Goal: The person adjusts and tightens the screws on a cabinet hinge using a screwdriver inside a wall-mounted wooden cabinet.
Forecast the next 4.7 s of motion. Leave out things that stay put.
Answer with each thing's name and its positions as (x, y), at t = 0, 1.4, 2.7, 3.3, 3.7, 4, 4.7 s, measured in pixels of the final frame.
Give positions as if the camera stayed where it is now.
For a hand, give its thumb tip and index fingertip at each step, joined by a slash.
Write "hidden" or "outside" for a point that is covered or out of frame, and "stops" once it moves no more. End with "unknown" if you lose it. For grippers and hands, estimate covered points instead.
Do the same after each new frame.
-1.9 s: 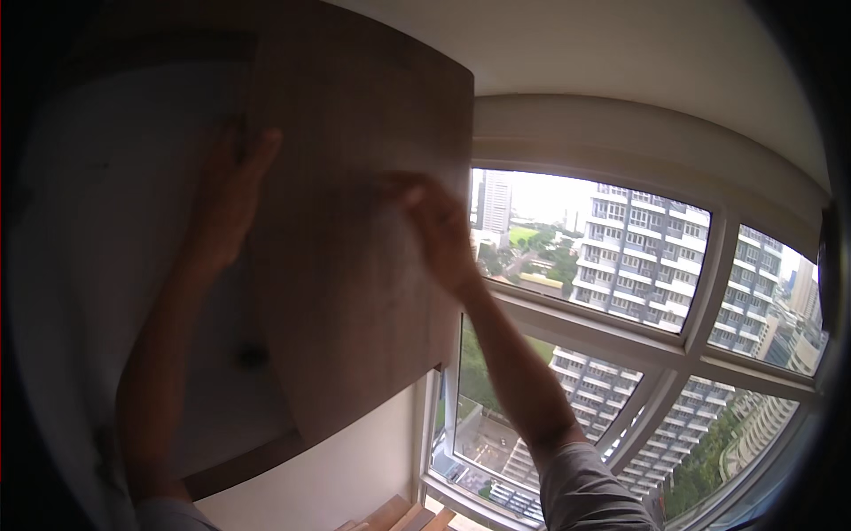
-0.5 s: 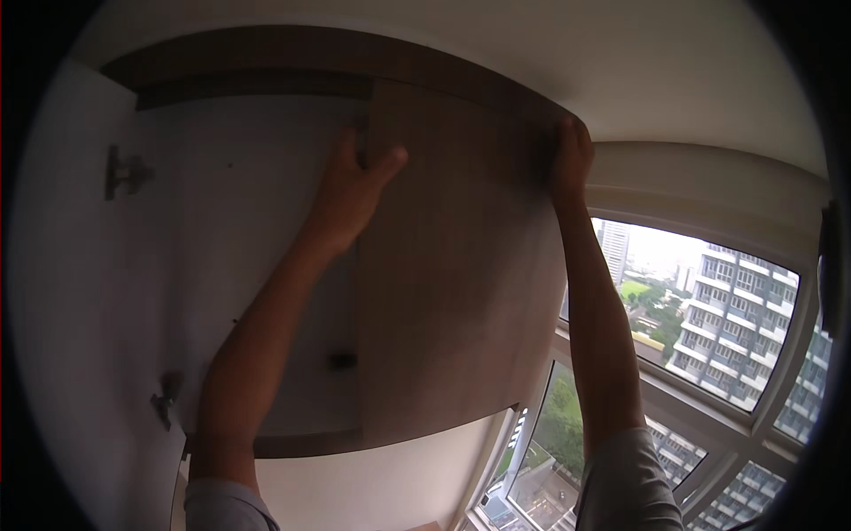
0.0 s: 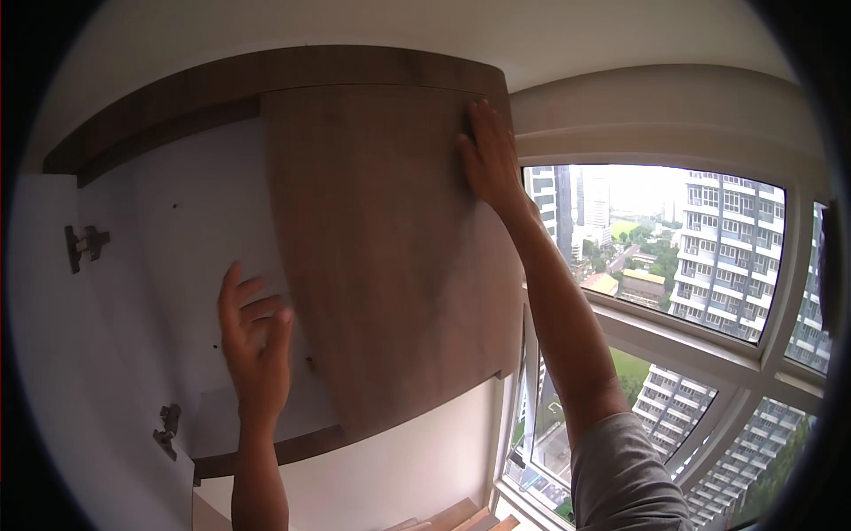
wood-grain cabinet door with white inner face: (73, 365) (138, 350) (186, 300) (177, 288) stops
left hand: (290, 309)/(246, 262) outside/(270, 518) (294, 426)/(294, 436) (340, 466)/(325, 461) (407, 461)/(369, 435) (410, 461)/(365, 431) (404, 465)/(364, 439)
right hand: (466, 131)/(477, 100) (486, 180)/(498, 153) (502, 179)/(519, 160) (683, 519)/(668, 505) outside (709, 509)/(679, 501) (594, 422)/(584, 408)

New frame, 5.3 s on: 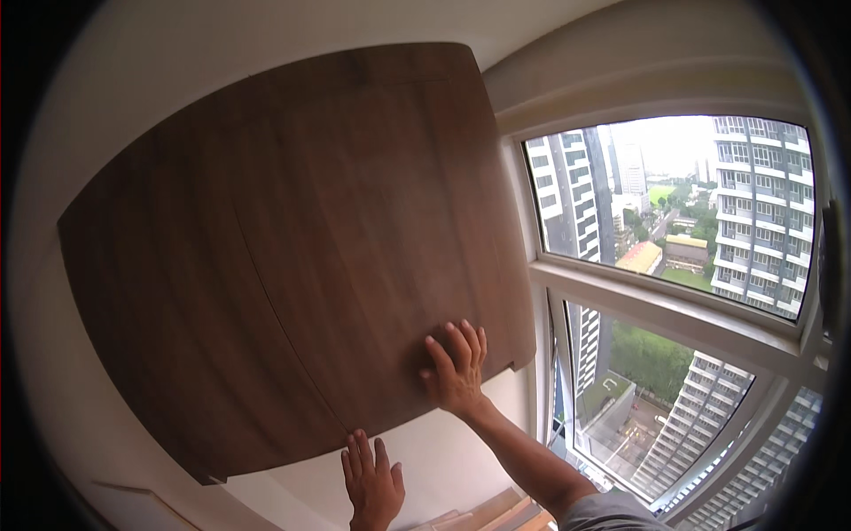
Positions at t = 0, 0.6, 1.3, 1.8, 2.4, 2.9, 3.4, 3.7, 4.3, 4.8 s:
left hand: (400, 466)/(377, 441) (390, 462)/(379, 439) (351, 426)/(367, 433) (210, 165)/(180, 128) (235, 169)/(188, 122) (223, 161)/(190, 121) (164, 92)/(159, 97) (171, 92)/(166, 102) (164, 96)/(159, 101) unknown
right hand: (419, 364)/(426, 337) (385, 380)/(381, 348) (403, 362)/(402, 343) (401, 366)/(399, 348) (408, 362)/(406, 345) (409, 357)/(408, 338) (409, 360)/(411, 341) (410, 358)/(411, 341) (409, 356)/(408, 339) (405, 352)/(404, 333)

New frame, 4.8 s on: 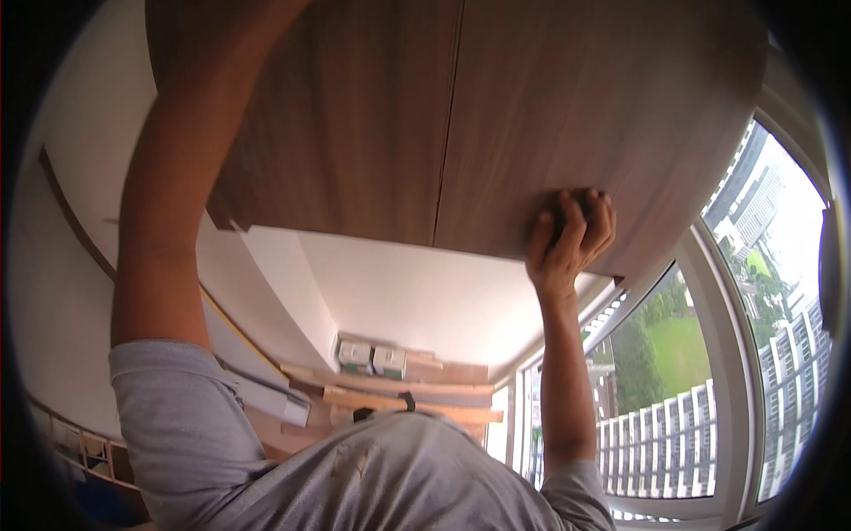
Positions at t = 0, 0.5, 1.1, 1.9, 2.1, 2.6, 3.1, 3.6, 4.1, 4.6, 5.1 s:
right hand: (531, 202)/(546, 182) (501, 289)/(511, 274) (468, 240)/(483, 237) outside outside outside (578, 280)/(571, 275) (537, 242)/(528, 236) (542, 242)/(528, 229) (508, 262)/(497, 257) (486, 264)/(473, 265)

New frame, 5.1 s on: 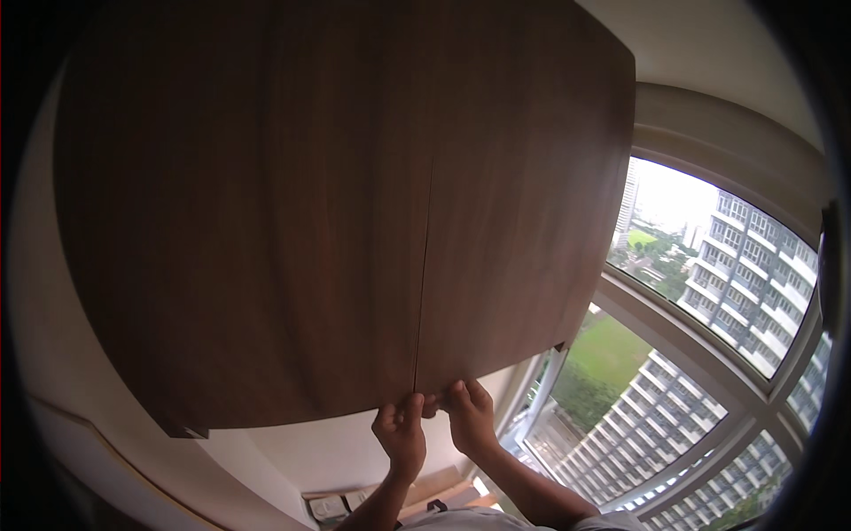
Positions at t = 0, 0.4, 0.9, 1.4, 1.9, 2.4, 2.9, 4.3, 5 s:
left hand: (417, 392)/(419, 396) (412, 389)/(415, 393) (409, 391)/(412, 390) (411, 391)/(418, 390) (411, 387)/(421, 385) (409, 387)/(416, 390) (411, 387)/(419, 386) (394, 389)/(400, 384) (379, 391)/(389, 388)
right hand: (460, 379)/(446, 384) (453, 377)/(441, 384) (441, 382)/(436, 381) (483, 366)/(478, 357) (575, 31)/(570, 18) (560, 24)/(566, 27) (568, 20)/(569, 19) (560, 34)/(565, 28) (570, 37)/(574, 30)

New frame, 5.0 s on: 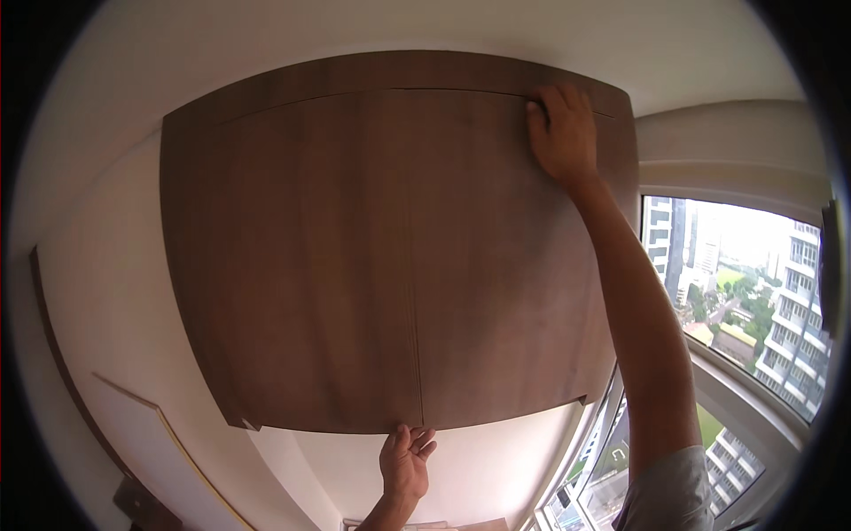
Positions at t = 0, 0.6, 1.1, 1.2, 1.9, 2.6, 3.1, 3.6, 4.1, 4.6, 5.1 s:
wood-grain cabinet door with white inner face: (512, 259) (512, 259) (512, 259) (512, 259) (514, 267) (534, 285) (650, 282) (703, 282) (702, 277) (700, 291) (700, 291)
wood-grain cabinet door with white inner face: (306, 259) (266, 284) (271, 285) (251, 288) (132, 328) (227, 340) stops
left hand: (402, 422)/(413, 422) (398, 426)/(409, 429) (338, 495)/(358, 486) (330, 505)/(346, 503) (207, 528)/outside (493, 450)/(476, 408) (600, 506)/(595, 444) (658, 410)/(654, 341) (580, 174)/(582, 164) (530, 239)/(536, 225) (464, 340)/(454, 339)
right hand: (530, 101)/(534, 92) (537, 98)/(539, 89) (526, 98)/(529, 92) (526, 98)/(529, 92) (381, 221)/(411, 212) (425, 222)/(459, 212) (660, 218)/(659, 176) (799, 229)/(799, 170) (801, 241)/(804, 193) (809, 325)/(820, 280) (507, 354)/(504, 348)

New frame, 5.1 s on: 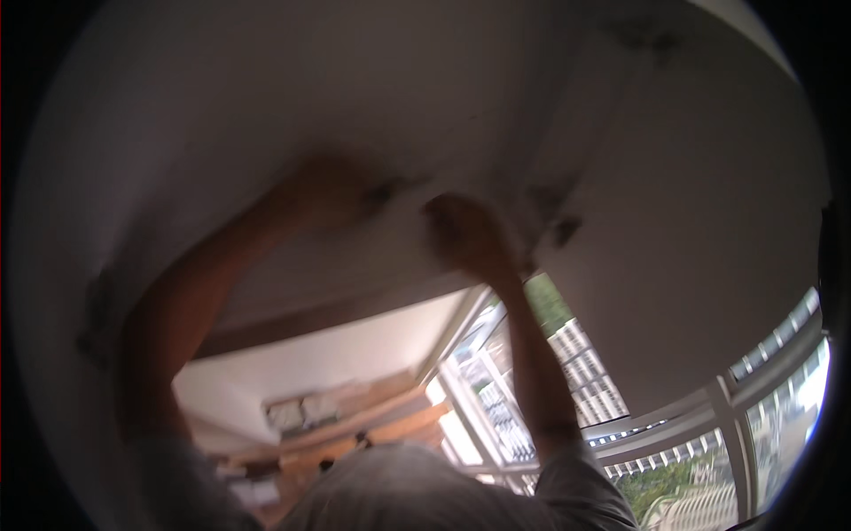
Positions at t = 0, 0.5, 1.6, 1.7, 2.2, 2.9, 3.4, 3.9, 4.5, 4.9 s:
black and yellow screwdriver: (386, 192) (466, 119) (520, 26) (510, 25) (510, 23) (500, 18) (499, 73) (528, 20) (539, 19) (539, 6)
left hand: (393, 192)/(377, 189) (440, 153)/(423, 136) (536, 63)/(515, 76) (529, 60)/(509, 73) (525, 52)/(509, 66) (521, 47)/(498, 65) (518, 67)/(489, 78) (532, 37)/(497, 55) (536, 35)/(507, 51) (543, 15)/(509, 30)
right hand: (454, 218)/(449, 208) (492, 125)/(472, 128) (675, 18)/(680, 14) (664, 12)/(677, 13) (655, 13)/(680, 18) (659, 11)/(678, 22) (663, 6)/(686, 16) (658, 7)/(674, 16) stops

